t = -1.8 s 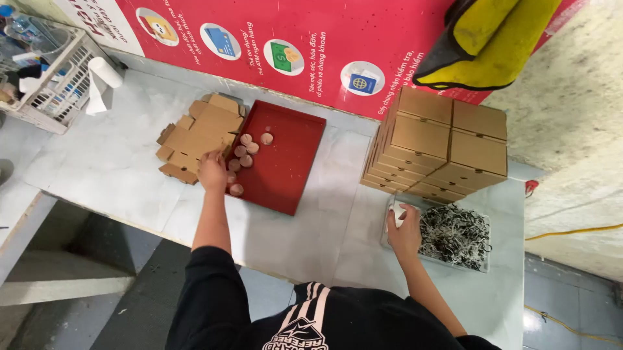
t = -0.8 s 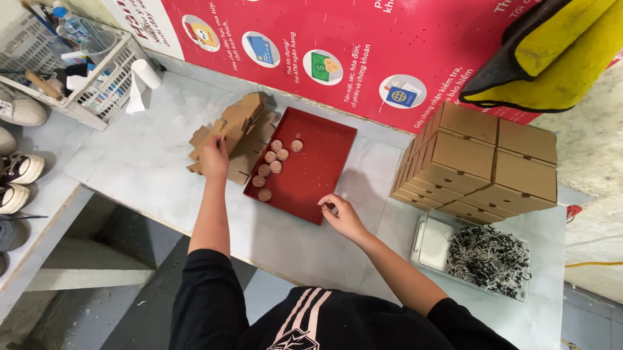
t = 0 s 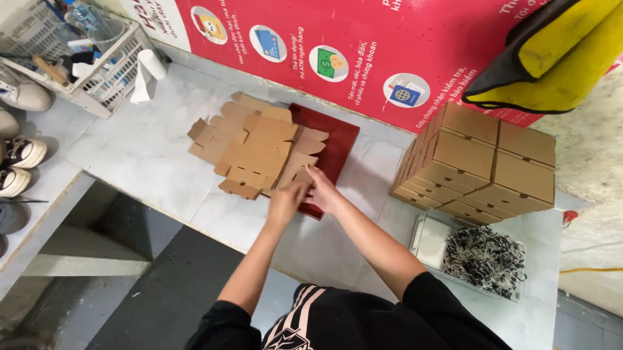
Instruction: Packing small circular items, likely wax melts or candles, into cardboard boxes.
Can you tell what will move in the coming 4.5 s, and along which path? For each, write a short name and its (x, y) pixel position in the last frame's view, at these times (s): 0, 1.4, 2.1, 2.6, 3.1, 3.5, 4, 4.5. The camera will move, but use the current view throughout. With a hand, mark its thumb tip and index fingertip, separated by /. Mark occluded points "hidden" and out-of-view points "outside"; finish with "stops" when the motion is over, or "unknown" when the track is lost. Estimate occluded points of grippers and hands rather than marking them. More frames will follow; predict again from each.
small folding cardboard box: hidden hidden (239, 141) (240, 128) (341, 156) (395, 203) (406, 213) (397, 214)
stack of flat cardboard box blanks: (250, 149) (225, 119) (224, 139) stops
left hand: (302, 185)/(301, 182) (194, 130)/(189, 115) (245, 169)/(243, 167) (237, 149)/(234, 149) (297, 190)/(279, 170) (375, 254)/(374, 181) (386, 241)/(380, 177) (382, 261)/(378, 210)
right hand: (310, 169)/(306, 167) (269, 144)/(267, 132) (255, 171)/(254, 159) (256, 159)/(255, 149) (360, 174)/(372, 153) (422, 203)/(428, 182) (423, 253)/(438, 196) (417, 243)/(421, 200)

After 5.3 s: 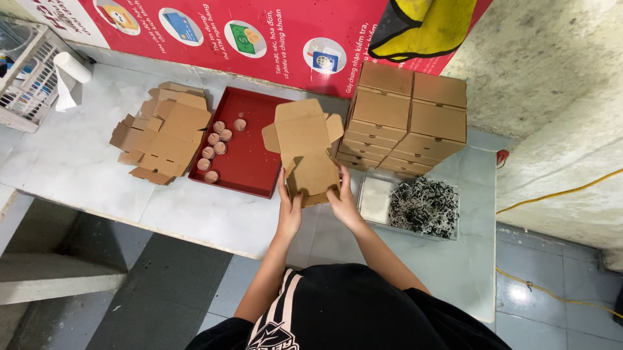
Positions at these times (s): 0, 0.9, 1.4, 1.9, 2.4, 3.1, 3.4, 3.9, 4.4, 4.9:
tuft of shredded paper: hidden hidden (464, 196) (475, 195) (443, 180) (373, 154) (360, 167) (328, 170) (312, 175) (328, 180)
left hand: (297, 193)/(281, 168) (352, 197)/(354, 187) (416, 205)/(424, 187) (418, 198)/(420, 195) (378, 175)/(382, 171) (294, 160)/(295, 152) (315, 176)/(317, 164) (314, 198)/(309, 186) (326, 197)/(320, 184) (286, 172)/(277, 155)
right hand: (327, 188)/(340, 162) (427, 201)/(432, 193) (432, 205)/(430, 197) (437, 203)/(444, 192) (422, 211)/(423, 200) (428, 208)/(430, 194) (428, 199)/(429, 186) (323, 190)/(314, 177) (358, 178)/(354, 169) (371, 207)/(393, 194)

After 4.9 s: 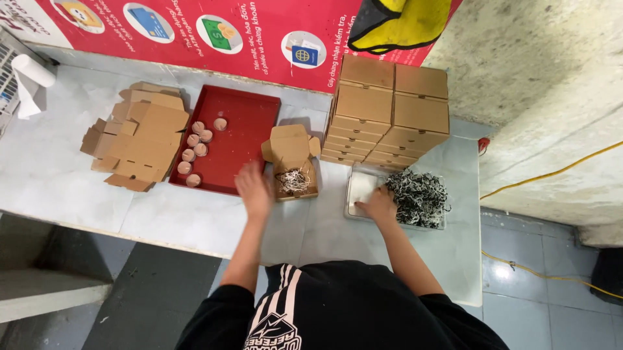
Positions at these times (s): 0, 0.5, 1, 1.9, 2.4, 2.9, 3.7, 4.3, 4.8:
small folding cardboard box: (293, 166) (295, 172) (297, 175) (315, 192) (318, 183) stops
small clear plastic bag: (365, 189) (368, 182) (324, 183) (315, 191) (317, 185) (325, 172) (305, 183) (295, 192) (273, 197)
left hand: (266, 177)/(255, 161) (274, 189)/(271, 179) (289, 200)/(279, 182) (292, 185)/(295, 170) (301, 181)/(302, 176) (295, 176)/(290, 164) (292, 184)/(296, 171) (287, 189)/(290, 185) (264, 180)/(259, 167)
right hand: (356, 206)/(376, 191) (372, 194)/(379, 187) (330, 193)/(325, 189) (338, 200)/(335, 200) (337, 190)/(332, 188) (336, 184)/(337, 176) (308, 197)/(310, 179) (302, 193)/(309, 185) (273, 174)/(270, 165)

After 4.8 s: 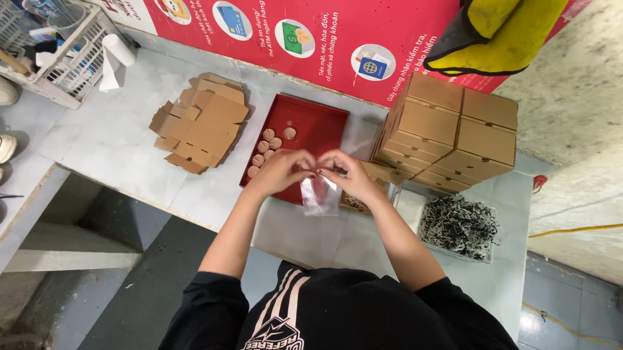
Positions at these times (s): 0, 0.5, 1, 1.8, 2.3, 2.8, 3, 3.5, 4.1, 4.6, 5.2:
small folding cardboard box: (368, 187) (368, 187) (368, 187) (368, 187) (368, 187) (368, 187) (368, 187) (368, 187) (359, 183) (371, 157) (394, 167)
tuft of shredded paper: (355, 200) (355, 200) (355, 200) (355, 200) (355, 200) (355, 200) (355, 200) (355, 200) (355, 200) (362, 173) (381, 186)
small clear plastic bag: (319, 194) (272, 143) (270, 144) (366, 172) (381, 185) (380, 179) (384, 182) (357, 187) (353, 193) (363, 177) (383, 189)
round pink wax melt: (259, 180) (259, 180) (278, 164) (406, 174) (398, 193) (392, 186) (391, 189) (360, 193) (352, 195) (363, 179) (386, 192)
left hand: (314, 177)/(312, 163) (268, 143)/(265, 142) (257, 150)/(259, 148) (349, 178)/(353, 172) (369, 191)/(372, 185) (358, 178)/(360, 175) (359, 182)/(361, 179) (340, 188)/(337, 184) (327, 190)/(323, 182) (332, 174)/(334, 151) (378, 222)/(362, 156)
right hand: (323, 172)/(322, 163) (283, 194)/(277, 177) (278, 179)/(282, 165) (396, 183)/(398, 161) (386, 180)/(374, 170) (401, 185)/(395, 182) (404, 188)/(399, 184) (371, 193)/(374, 194) (371, 193)/(381, 181) (396, 174)/(394, 161) (421, 175)/(407, 174)

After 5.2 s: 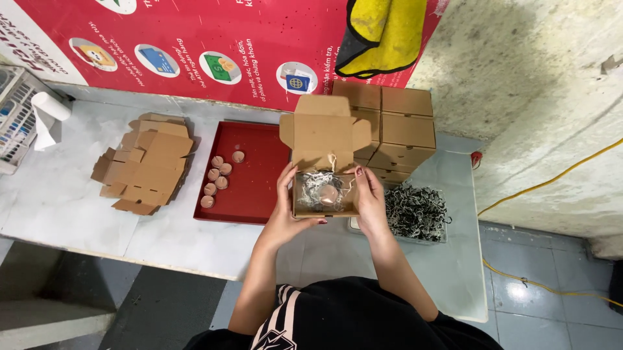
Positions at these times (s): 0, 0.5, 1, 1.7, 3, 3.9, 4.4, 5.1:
small folding cardboard box: (324, 170) (325, 177) (321, 182) (314, 183) (302, 142) (310, 134) stops
small folding cardboard box: (155, 166) (155, 166) (155, 166) (155, 166) (155, 166) (155, 166) (155, 166) (168, 159)
left hand: (325, 223)/(297, 165) (321, 213)/(285, 166) (311, 201)/(290, 172) (295, 192)/(285, 172) (296, 156)/(292, 149) (276, 188)/(269, 174) (280, 213)/(272, 196) (194, 191)/(187, 184)
right hand: (359, 172)/(348, 174) (366, 180)/(359, 157) (354, 182)/(354, 162) (336, 193)/(334, 183) (302, 166)/(306, 163) (305, 188)/(297, 183) (292, 223)/(287, 202) (271, 219)/(277, 215)

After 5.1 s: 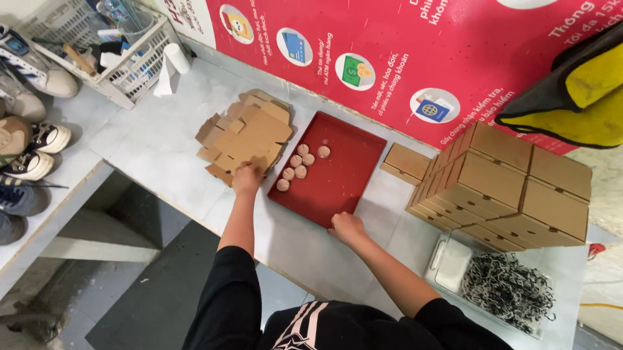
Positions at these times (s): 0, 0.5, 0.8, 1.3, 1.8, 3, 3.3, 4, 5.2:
small folding cardboard box: (252, 141) (252, 127) (341, 142) (453, 203) (466, 237) (465, 226) (446, 204) (421, 255) (417, 228)
left hand: (263, 176)/(258, 167) (252, 146)/(251, 141) (338, 199)/(339, 188) (389, 223)/(361, 178) (431, 249)/(417, 187) (429, 253)/(435, 228) (404, 237)/(406, 206) (393, 233)/(389, 219) (472, 263)/(483, 246)
right hand: (331, 232)/(338, 231) (287, 189)/(286, 170) (345, 172)/(347, 164) (465, 220)/(491, 200) (498, 250)/(497, 219) (467, 260)/(485, 215) (449, 242)/(467, 214) (432, 242)/(432, 236) (516, 281)/(522, 276)

